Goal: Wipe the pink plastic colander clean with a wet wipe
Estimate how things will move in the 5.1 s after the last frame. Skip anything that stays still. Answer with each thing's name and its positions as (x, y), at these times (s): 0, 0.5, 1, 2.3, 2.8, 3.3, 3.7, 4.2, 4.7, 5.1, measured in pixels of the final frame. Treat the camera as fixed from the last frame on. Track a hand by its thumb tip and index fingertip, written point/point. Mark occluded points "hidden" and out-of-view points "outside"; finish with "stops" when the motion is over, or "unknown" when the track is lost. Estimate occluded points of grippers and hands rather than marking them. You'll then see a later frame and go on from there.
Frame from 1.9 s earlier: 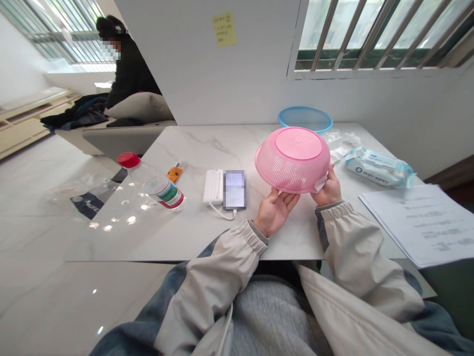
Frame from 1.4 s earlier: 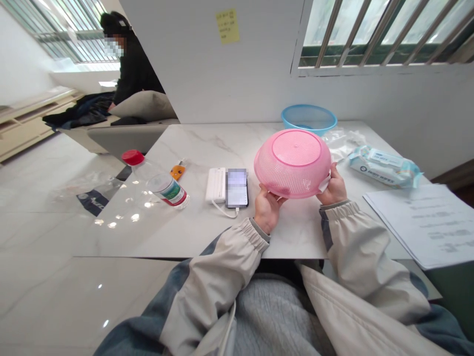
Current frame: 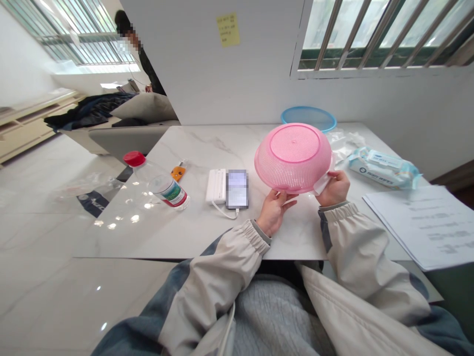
white wet wipe: (321, 184) (326, 181) (331, 179) (326, 182) (322, 181) (317, 182) (319, 182) (318, 182) (320, 181) (322, 178)
left hand: (289, 187)/(289, 189) (297, 190)/(295, 193) (300, 191)/(298, 194) (296, 189)/(293, 193) (293, 187)/(290, 192) (290, 186)/(286, 191) (293, 187)/(290, 191) (293, 187)/(289, 192) (290, 186)/(287, 193) (288, 184)/(286, 193)
right hand: (328, 170)/(327, 155) (324, 168)/(327, 167) (318, 169)/(324, 169) (318, 166)/(321, 170) (319, 167)/(322, 169) (320, 166)/(318, 160) (320, 166)/(319, 163) (320, 165)/(319, 161) (324, 164)/(321, 158) (329, 161)/(325, 155)

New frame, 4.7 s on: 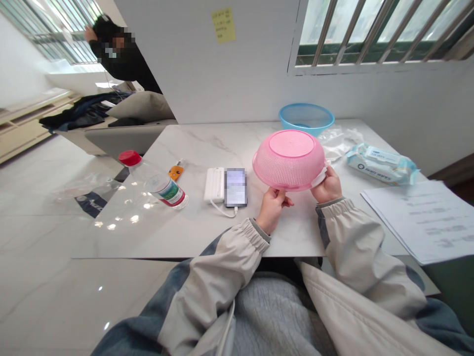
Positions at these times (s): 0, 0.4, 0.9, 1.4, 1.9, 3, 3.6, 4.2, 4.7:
right hand: (322, 161)/(319, 155) (327, 158)/(323, 152) (330, 157)/(328, 151) (328, 158)/(327, 151) (327, 159)/(330, 151) (325, 158)/(324, 151) (324, 156)/(321, 154) (325, 155)/(321, 153) (329, 154)/(321, 153)

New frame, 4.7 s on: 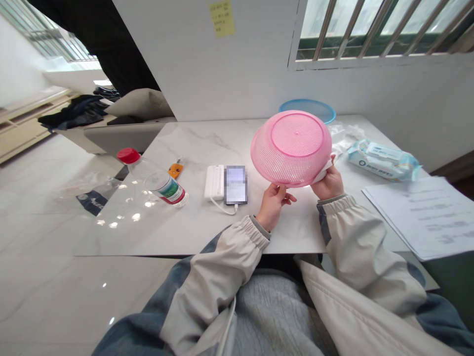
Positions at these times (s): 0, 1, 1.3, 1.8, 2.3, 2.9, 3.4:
pink plastic colander: (291, 149) (302, 154) stops
left hand: (289, 181)/(287, 187) (282, 177)/(283, 185) (290, 183)/(291, 185) (302, 191)/(300, 189) (306, 194)/(305, 193) (287, 181)/(291, 185) (303, 190)/(307, 188)

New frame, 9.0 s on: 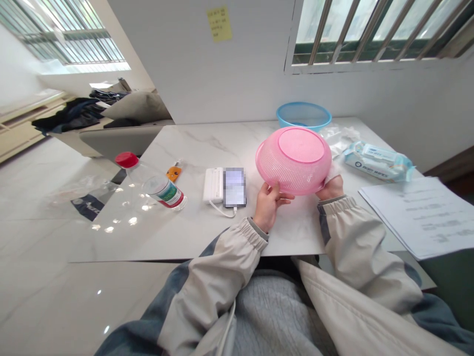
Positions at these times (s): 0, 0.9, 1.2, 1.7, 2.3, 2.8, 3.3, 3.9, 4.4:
left hand: (281, 178)/(280, 183) (276, 177)/(272, 179) (272, 179)/(268, 181) (291, 186)/(284, 188) (273, 179)/(271, 185) stops
right hand: (323, 158)/(325, 150) (328, 155)/(328, 151) (331, 155)/(332, 148) (327, 155)/(327, 150) (326, 157)/(333, 152) (332, 157)/(337, 148) (336, 156)/(338, 147) (330, 158)/(329, 148) (327, 158)/(323, 150)

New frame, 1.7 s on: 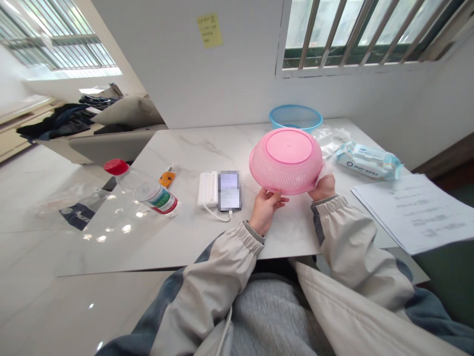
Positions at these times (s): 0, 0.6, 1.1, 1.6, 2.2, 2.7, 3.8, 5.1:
left hand: (285, 188)/(278, 190) (267, 181)/(266, 188) (267, 181)/(267, 189) (267, 182)/(266, 189) (267, 182)/(266, 189) (266, 183)/(264, 189) (270, 185)/(270, 189) (277, 186)/(279, 186)
right hand: (319, 157)/(318, 151) (318, 159)/(324, 153) (323, 159)/(328, 150) (327, 157)/(329, 149) (321, 159)/(320, 150) (319, 160)/(315, 151) (324, 161)/(322, 150) (321, 166)/(319, 154)

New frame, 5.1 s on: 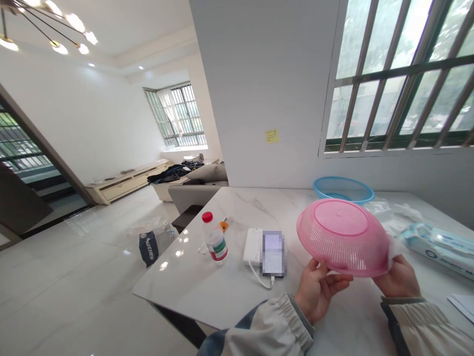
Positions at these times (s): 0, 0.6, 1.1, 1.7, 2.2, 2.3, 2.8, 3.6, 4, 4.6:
pink plastic colander: (344, 238) (342, 238) (346, 238) (344, 238) (343, 238) (342, 236) (347, 234) (339, 232) (336, 230) (335, 229)
white wet wipe: (396, 249) (395, 248) (399, 249) (400, 250) (393, 248) (394, 248) (406, 251) (394, 248) stops
left hand: (329, 258)/(331, 259) (311, 250)/(317, 255) (323, 255)/(330, 261) (310, 247)/(314, 255) (331, 263)/(336, 263) (330, 261)/(333, 260) (322, 253)/(322, 258) (336, 261)/(333, 266) stops
right hand: (386, 246)/(379, 230) (386, 246)/(380, 229) (388, 245)/(383, 231) (387, 240)/(392, 228) (385, 238)/(380, 227) (385, 237)/(381, 227) (393, 239)/(385, 228) (381, 237)/(375, 227) (378, 235)/(371, 225) (377, 234)/(371, 223)

